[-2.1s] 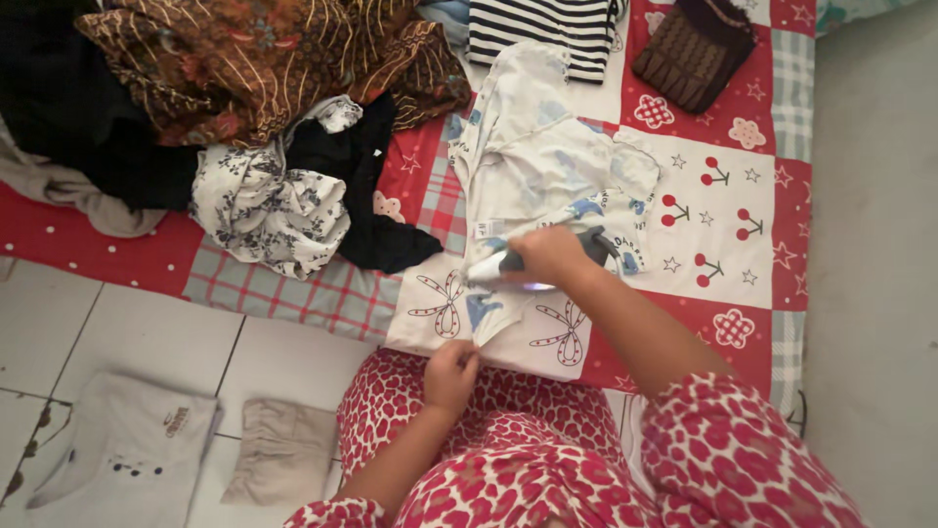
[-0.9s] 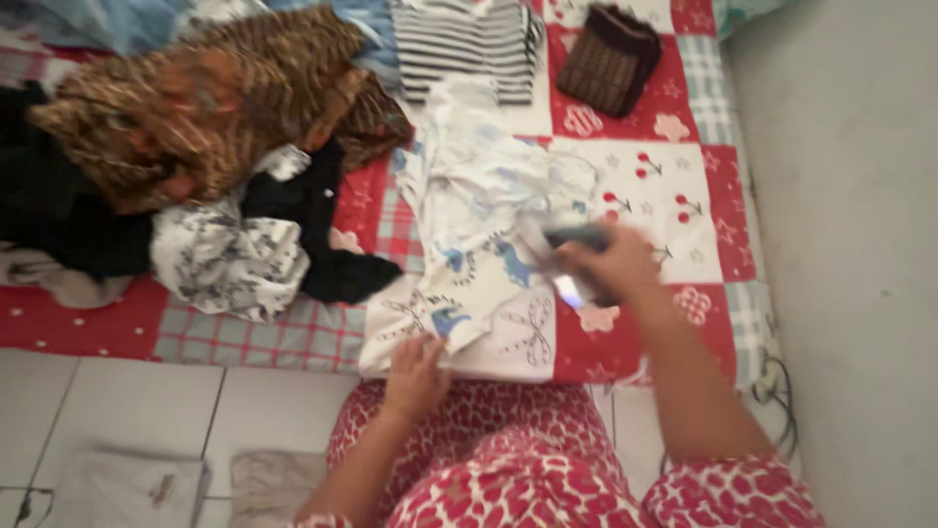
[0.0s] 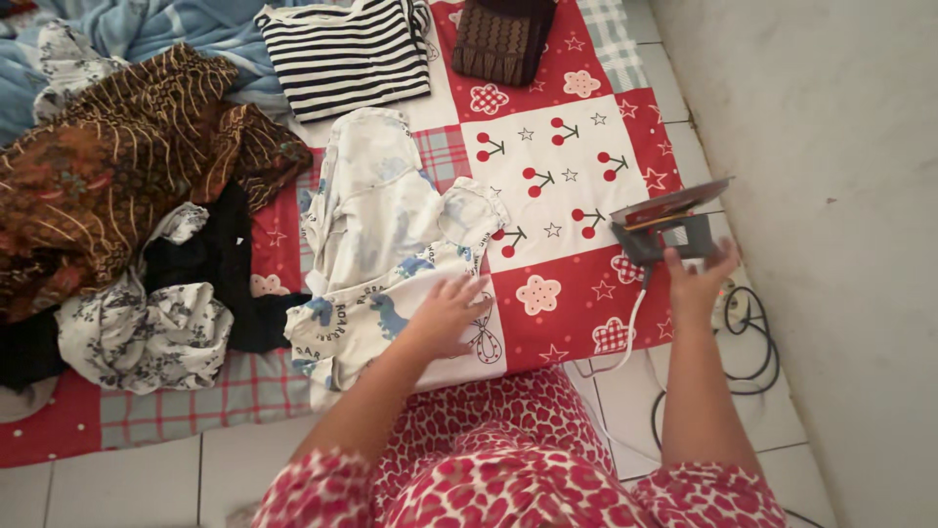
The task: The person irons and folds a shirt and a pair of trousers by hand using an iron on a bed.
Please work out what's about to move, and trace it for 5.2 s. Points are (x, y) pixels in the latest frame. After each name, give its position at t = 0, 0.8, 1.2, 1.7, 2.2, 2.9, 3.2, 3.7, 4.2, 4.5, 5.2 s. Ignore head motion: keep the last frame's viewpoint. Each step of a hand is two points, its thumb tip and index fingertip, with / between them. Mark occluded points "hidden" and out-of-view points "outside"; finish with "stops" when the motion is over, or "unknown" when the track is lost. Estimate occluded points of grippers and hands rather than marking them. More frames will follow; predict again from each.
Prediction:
white dinosaur-print shirt: (388, 249) (401, 271) (425, 281) (354, 306) (436, 269) (424, 259) (419, 263) (427, 292) (431, 282) (416, 246) (445, 294)
left hand: (464, 352)/(484, 295) (388, 387)/(375, 334) (358, 408)/(377, 383) (98, 308)/(83, 297) (250, 118)/(236, 99) (354, 346)/(346, 332) (325, 359)/(317, 351) (340, 322)/(326, 310) (329, 292)/(324, 279) (271, 270)/(258, 251) (404, 395)/(402, 378)
right hand: (674, 253)/(726, 246) (517, 316)/(497, 305) (517, 378)/(499, 350) (560, 270)/(565, 262) (560, 168)/(560, 163) (490, 299)/(502, 287) (552, 304)/(551, 287) (497, 246)/(499, 240) (511, 239)/(513, 228) (567, 218)/(559, 190) (548, 279)/(537, 269)

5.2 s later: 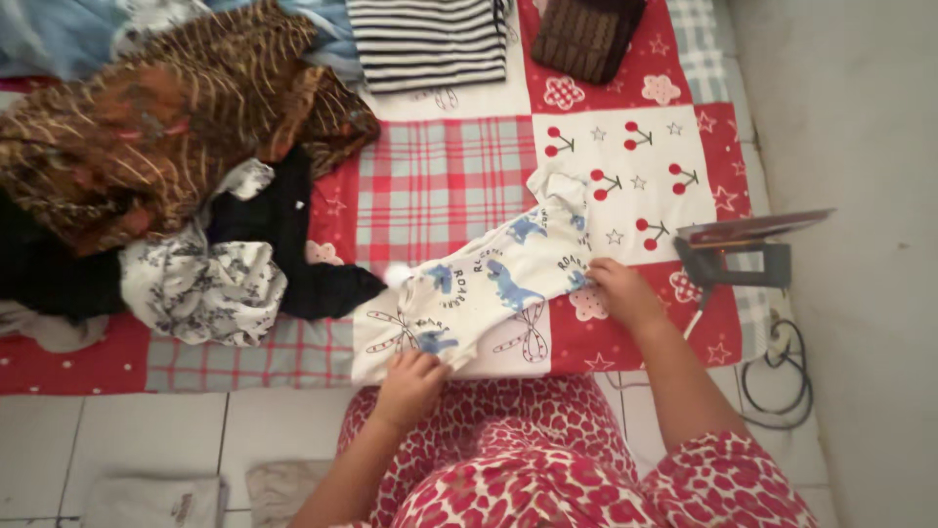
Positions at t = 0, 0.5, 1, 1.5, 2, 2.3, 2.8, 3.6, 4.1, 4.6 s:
white dinosaur-print shirt: (495, 282) (493, 289) (495, 280) (490, 286) (484, 287) (479, 287) (496, 271) (519, 240) (539, 240) (528, 243)
left hand: (445, 375)/(445, 359) (421, 287)/(396, 267) (420, 288)/(401, 280) (419, 293)/(400, 277) (421, 358)/(428, 333) (420, 379)/(434, 334) (435, 352)/(424, 342) (483, 285)/(477, 256) (546, 280)/(527, 231) (541, 297)/(514, 236)
right hand: (600, 280)/(590, 268) (563, 179)/(569, 155) (581, 183)/(589, 151) (566, 209)/(573, 193) (532, 232)/(523, 195) (538, 251)/(527, 220) (459, 337)/(449, 315) (528, 258)/(526, 250) (576, 269)/(600, 254) (532, 255)/(547, 220)

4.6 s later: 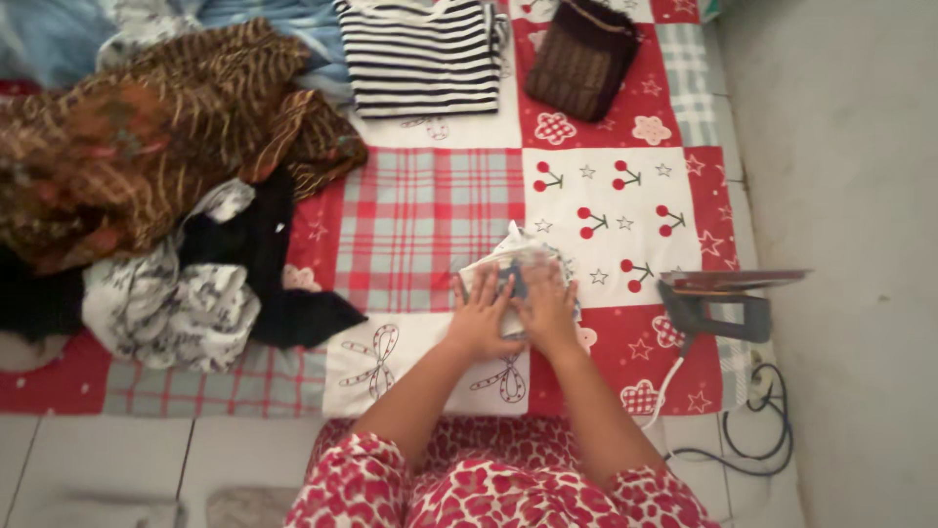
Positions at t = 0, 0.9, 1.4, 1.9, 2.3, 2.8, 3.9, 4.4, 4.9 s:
white dinosaur-print shirt: (513, 282) (321, 418) (175, 487) (190, 458) stops
narrow black garment: (254, 252) (254, 252) (254, 252) (259, 243) (275, 238) (314, 215) (317, 237) (298, 246) (298, 246)
large black garment: (37, 301) (37, 301) (37, 301) (37, 301) (37, 301) (37, 301) outside outside (316, 131)
white garment with black floral print: (171, 312) (171, 312) (171, 312) (171, 312) (162, 311) (141, 281) (175, 327) stops
left hand: (521, 340)/(499, 275) (238, 468)/(283, 426) (174, 511)/(167, 495) (222, 451)/(190, 455) (289, 318)/(220, 285) (220, 302)/(160, 306) outside unknown
right hand: (515, 294)/(533, 260) (319, 382)/(308, 357) (250, 413)/(235, 390) (296, 314)/(299, 281) (383, 222)/(361, 202) (433, 205)/(421, 189) (328, 324)/(309, 292) (352, 235)/(360, 203) (353, 242)/(363, 199)

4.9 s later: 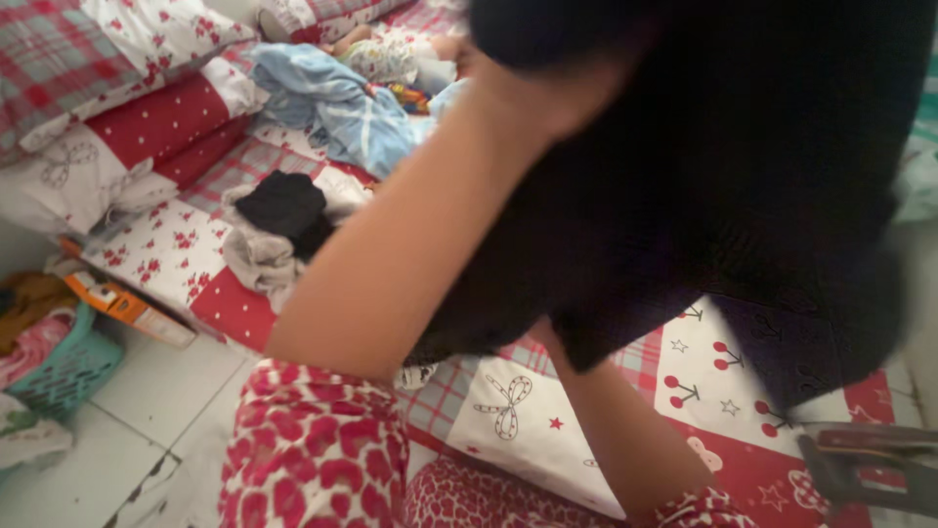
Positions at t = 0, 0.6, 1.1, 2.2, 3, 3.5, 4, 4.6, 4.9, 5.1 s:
small black trousers with orange patch: (287, 213) (287, 213) (261, 142) (770, 112) (609, 337) (590, 360) (572, 384) (567, 394) (594, 292) (570, 335)
large black garment: (545, 199) (561, 319) (420, 132) stops
right hand: (521, 287)/(538, 263) (541, 247)/(552, 229) (522, 250)/(523, 240) (764, 504)/(773, 509) (654, 495)/(667, 473) (739, 509)/(747, 492) (722, 522)/(741, 519) (829, 491)/(850, 509) (841, 521)/outside (841, 516)/outside

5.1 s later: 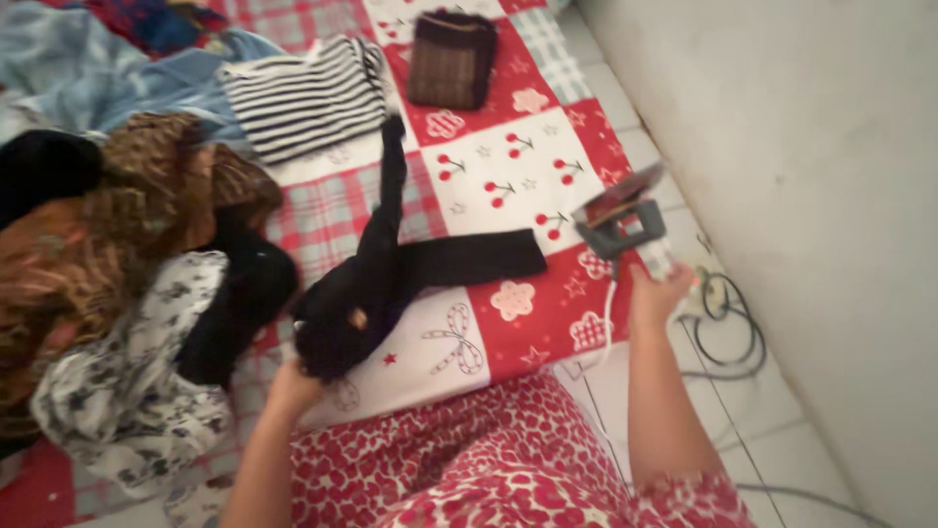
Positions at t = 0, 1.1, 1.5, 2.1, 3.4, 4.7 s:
grey electric iron: (621, 220) (655, 387) (622, 394) stops
small black trousers with orange patch: (384, 282) (405, 274) (396, 279) (363, 287) (419, 296) (399, 280)
left hand: (332, 369)/(319, 359) (387, 361)/(371, 348) (336, 352)/(322, 344) (297, 335)/(255, 297) (341, 392)/(327, 370) (319, 341)/(290, 316)
right hand: (624, 260)/(660, 256) (640, 396)/(651, 391) (599, 446)/(601, 449) (558, 244)/(561, 245) (588, 275)/(601, 273) (569, 243)/(583, 256)

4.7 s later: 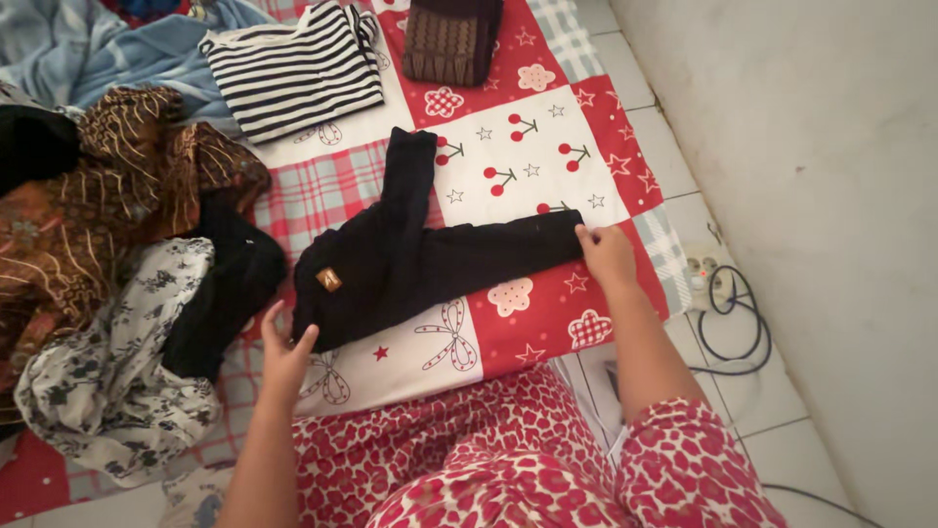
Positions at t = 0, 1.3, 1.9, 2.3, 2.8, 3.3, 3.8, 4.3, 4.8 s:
small black trousers with orange patch: (399, 268) (404, 257) (422, 284) (436, 295) (435, 284) (423, 285) (426, 284) (409, 276) (412, 271)
left hand: (316, 331)/(285, 306) (433, 312)/(444, 283) (350, 377)/(340, 355) (349, 397)/(344, 377) (360, 294)/(354, 289) (346, 397)/(328, 371) (349, 388)/(334, 369) (479, 311)/(452, 255) (518, 272)/(509, 230)
right hand: (578, 228)/(593, 242) (554, 242)/(581, 211) (590, 237)/(600, 243) (592, 234)/(616, 226) (471, 240)/(486, 241) (601, 217)/(612, 221) (600, 236)/(610, 240) (504, 280)/(503, 234) (781, 313)/(825, 307)

